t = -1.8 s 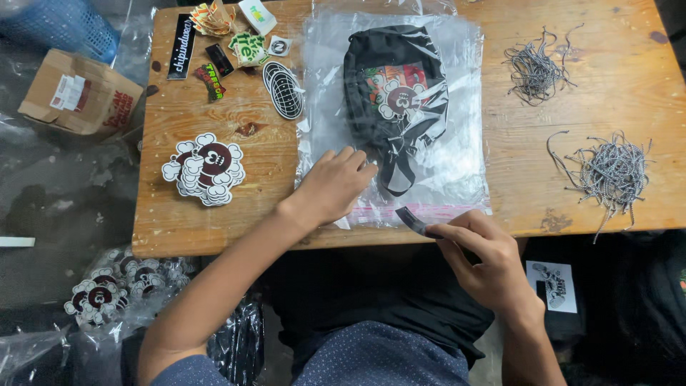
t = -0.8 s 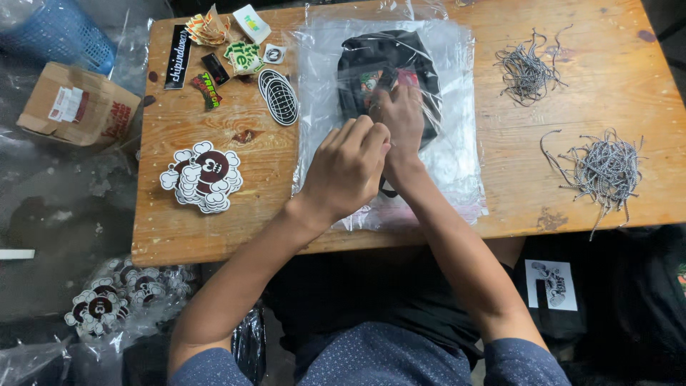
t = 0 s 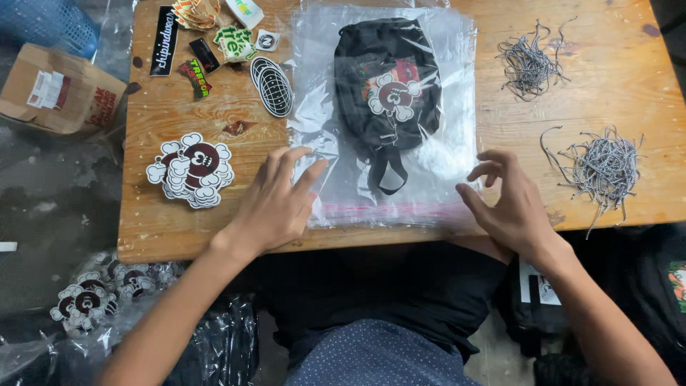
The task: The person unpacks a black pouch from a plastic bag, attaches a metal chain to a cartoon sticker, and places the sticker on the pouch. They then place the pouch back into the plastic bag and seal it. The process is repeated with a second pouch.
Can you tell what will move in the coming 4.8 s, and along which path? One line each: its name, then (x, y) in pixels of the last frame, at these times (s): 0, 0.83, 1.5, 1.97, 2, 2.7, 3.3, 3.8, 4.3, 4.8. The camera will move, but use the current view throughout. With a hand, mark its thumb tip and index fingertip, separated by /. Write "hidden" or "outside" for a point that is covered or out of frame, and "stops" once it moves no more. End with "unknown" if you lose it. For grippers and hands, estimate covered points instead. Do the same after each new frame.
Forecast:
black pouch with colorful print: (388, 84) (388, 84) (390, 89) (391, 90) (391, 90) (397, 96) (400, 95) (402, 95) (397, 93) (397, 93)
clear plastic bag: (384, 114) (381, 117) (380, 91) stops
skull and crossbones tag: (394, 96) (394, 96) (395, 102) (398, 104) (398, 104) (401, 107) (403, 105) (406, 104) (400, 103) (400, 103)
left hand: (308, 195)/(327, 160) (303, 205)/(329, 182) (293, 140)/(316, 150) (291, 132)/(327, 148) (291, 131)/(328, 147) (302, 117)/(297, 129) (308, 116)/(286, 108) (396, 172)/(396, 117) (388, 167)/(381, 112) (383, 166)/(371, 114)
right hand: (461, 188)/(481, 158) (452, 188)/(430, 161) (454, 119)/(439, 124) (462, 114)/(443, 127) (462, 113)/(443, 126) (449, 114)/(454, 127) (447, 121)/(456, 130) (453, 117)/(461, 130) (405, 153)/(412, 106) (403, 152)/(411, 107)

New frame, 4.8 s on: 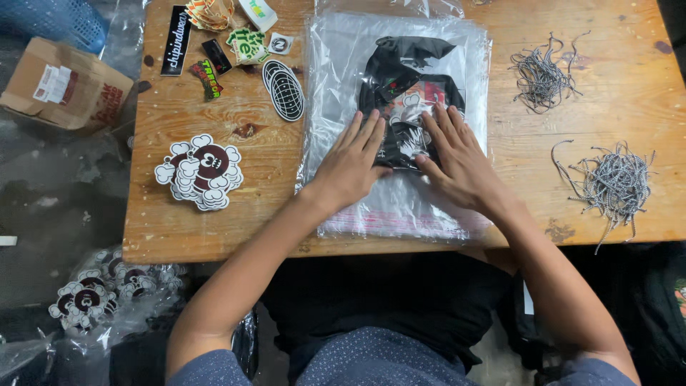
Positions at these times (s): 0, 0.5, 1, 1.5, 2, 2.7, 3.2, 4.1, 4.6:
black pouch with colorful print: (411, 101) (418, 94) (447, 142) (209, 317) (151, 379) (153, 383) (158, 369) stops
clear plastic bag: (398, 94) (400, 83) (421, 142) (217, 321) (144, 368) (143, 372) (147, 361) stops
left hand: (393, 173)/(383, 121) (401, 158)/(381, 94) (255, 143)/(264, 168) outside outside outside outside (371, 206)/(371, 166) (520, 283)/(541, 260)
right hand: (415, 160)/(424, 115) (458, 130)/(454, 110) (501, 57)/(514, 85) (166, 256)/(190, 264) (160, 356)/(177, 347) outside outside (423, 196)/(432, 162) (599, 255)/(597, 243)

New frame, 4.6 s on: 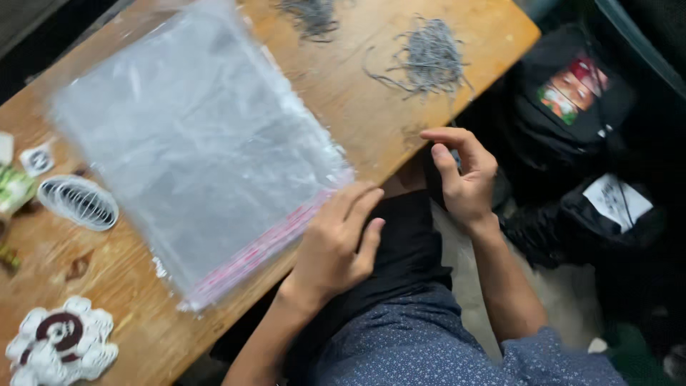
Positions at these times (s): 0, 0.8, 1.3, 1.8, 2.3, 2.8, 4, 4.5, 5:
black pouch with white cartoon patch: (458, 189) (473, 183) (527, 170) (259, 193) (198, 211) (237, 210) (224, 176) (245, 191) (245, 191)
left hand: (385, 222)/(386, 190) (457, 158)/(438, 138) (485, 168)/(474, 137) (197, 242)/(182, 227) (138, 263)/(123, 237) (152, 258)/(149, 219) (148, 270)/(195, 215) (255, 223)/(209, 201) (372, 123)/(374, 104)
right hand: (434, 143)/(427, 133) (501, 200)/(513, 204) (588, 187)/(596, 185) (310, 153)/(319, 120) (242, 249)/(211, 170) (256, 204)/(221, 79) (234, 115)/(234, 100) (277, 85)/(277, 67) (360, 51)/(368, 56)

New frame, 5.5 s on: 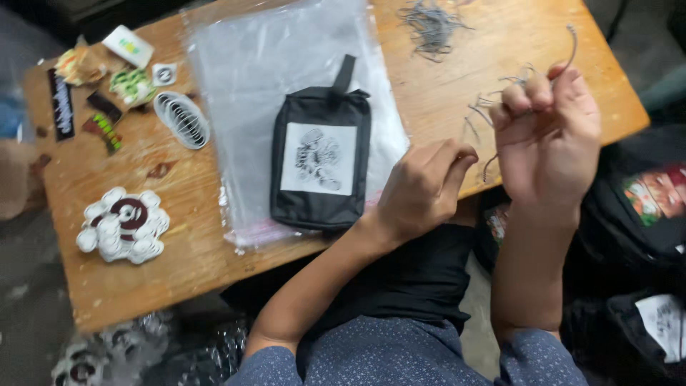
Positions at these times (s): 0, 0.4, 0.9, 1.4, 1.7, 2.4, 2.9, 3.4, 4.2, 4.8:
black pouch with white cartoon patch: (320, 160) (320, 160) (320, 160) (320, 160) (320, 160) (320, 160) (320, 160) (320, 160) (317, 157) (303, 139)
skull and crossbones tag: (129, 216) (129, 216) (133, 210) (177, 138) (257, 89) (280, 103) (287, 105) (278, 109) (348, 109) (372, 88)
short black-and-white string: (531, 105) (422, 107) (304, 109) (201, 111) (300, 48) (303, 102) (302, 109) (296, 109) hidden hidden
left hand: (475, 160)/(475, 158) (231, 221)/(232, 218) (103, 267)/(89, 270) (175, 144)/(187, 143) (260, 90)/(267, 102) (282, 118)/(283, 94) (289, 124)/(289, 99) (276, 118)/(286, 95) (289, 138)/(270, 138) (248, 104)/(258, 97)
right hand: (575, 73)/(554, 71) (212, 148)/(221, 160) (139, 207)/(155, 182) (187, 122)/(212, 127) (307, 48)/(310, 64) (311, 103)/(309, 107) (311, 104)/(305, 109) (305, 113)/(293, 110) (373, 67)/(375, 63) (368, 63)/(369, 75)

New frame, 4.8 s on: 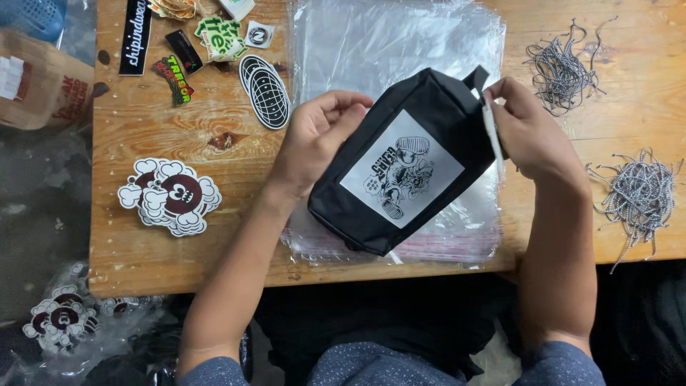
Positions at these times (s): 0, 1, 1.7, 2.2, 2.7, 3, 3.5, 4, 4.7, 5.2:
black pouch with white cartoon patch: (402, 164) (351, 50) (388, 83) stops
skull and crossbones tag: (492, 131) (448, 167) (478, 198) (446, 191) (423, 154) (416, 153) (422, 148) (414, 160) (408, 168) (404, 173)
short black-and-white string: hidden hidden hidden (410, 164) (408, 141) (426, 128) (420, 139) (415, 151) (400, 142) (407, 155)
left hand: (364, 112)/(374, 106) (347, 75)/(306, 47) (368, 145)/(359, 133) (400, 156)/(398, 166) (378, 124)/(381, 135) (378, 119)/(381, 129) (396, 137)/(405, 138) (406, 149)/(419, 147) (400, 149)/(392, 141) (401, 150)/(399, 142)
right hand: (492, 101)/(487, 113) (472, 123)/(471, 123) (431, 171)/(439, 165) (418, 177)/(420, 167) (443, 147)/(435, 129) (437, 130)/(435, 124) (437, 124)/(435, 122) (420, 136)/(422, 130) (402, 140)/(398, 141) (415, 149)/(409, 150)

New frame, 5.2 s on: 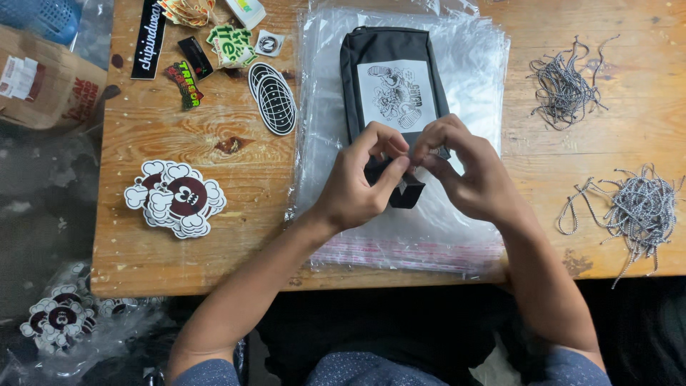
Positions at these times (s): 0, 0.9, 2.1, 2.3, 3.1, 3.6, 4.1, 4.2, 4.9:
short black-and-white string: (412, 164) (406, 157) (406, 152) stops
left hand: (406, 159)/(404, 151) (400, 156)/(409, 152) (401, 152)/(405, 158) (395, 147)/(401, 150) (403, 148)/(408, 153) (401, 149)/(399, 158) stops
right hand: (419, 159)/(413, 159) (416, 153)/(407, 156) (412, 148)/(411, 154) (408, 149)/(406, 152) (406, 151)/(406, 139) (411, 149)/(405, 155) (411, 146)/(406, 144) (409, 147)/(402, 144) (415, 147)/(413, 139)

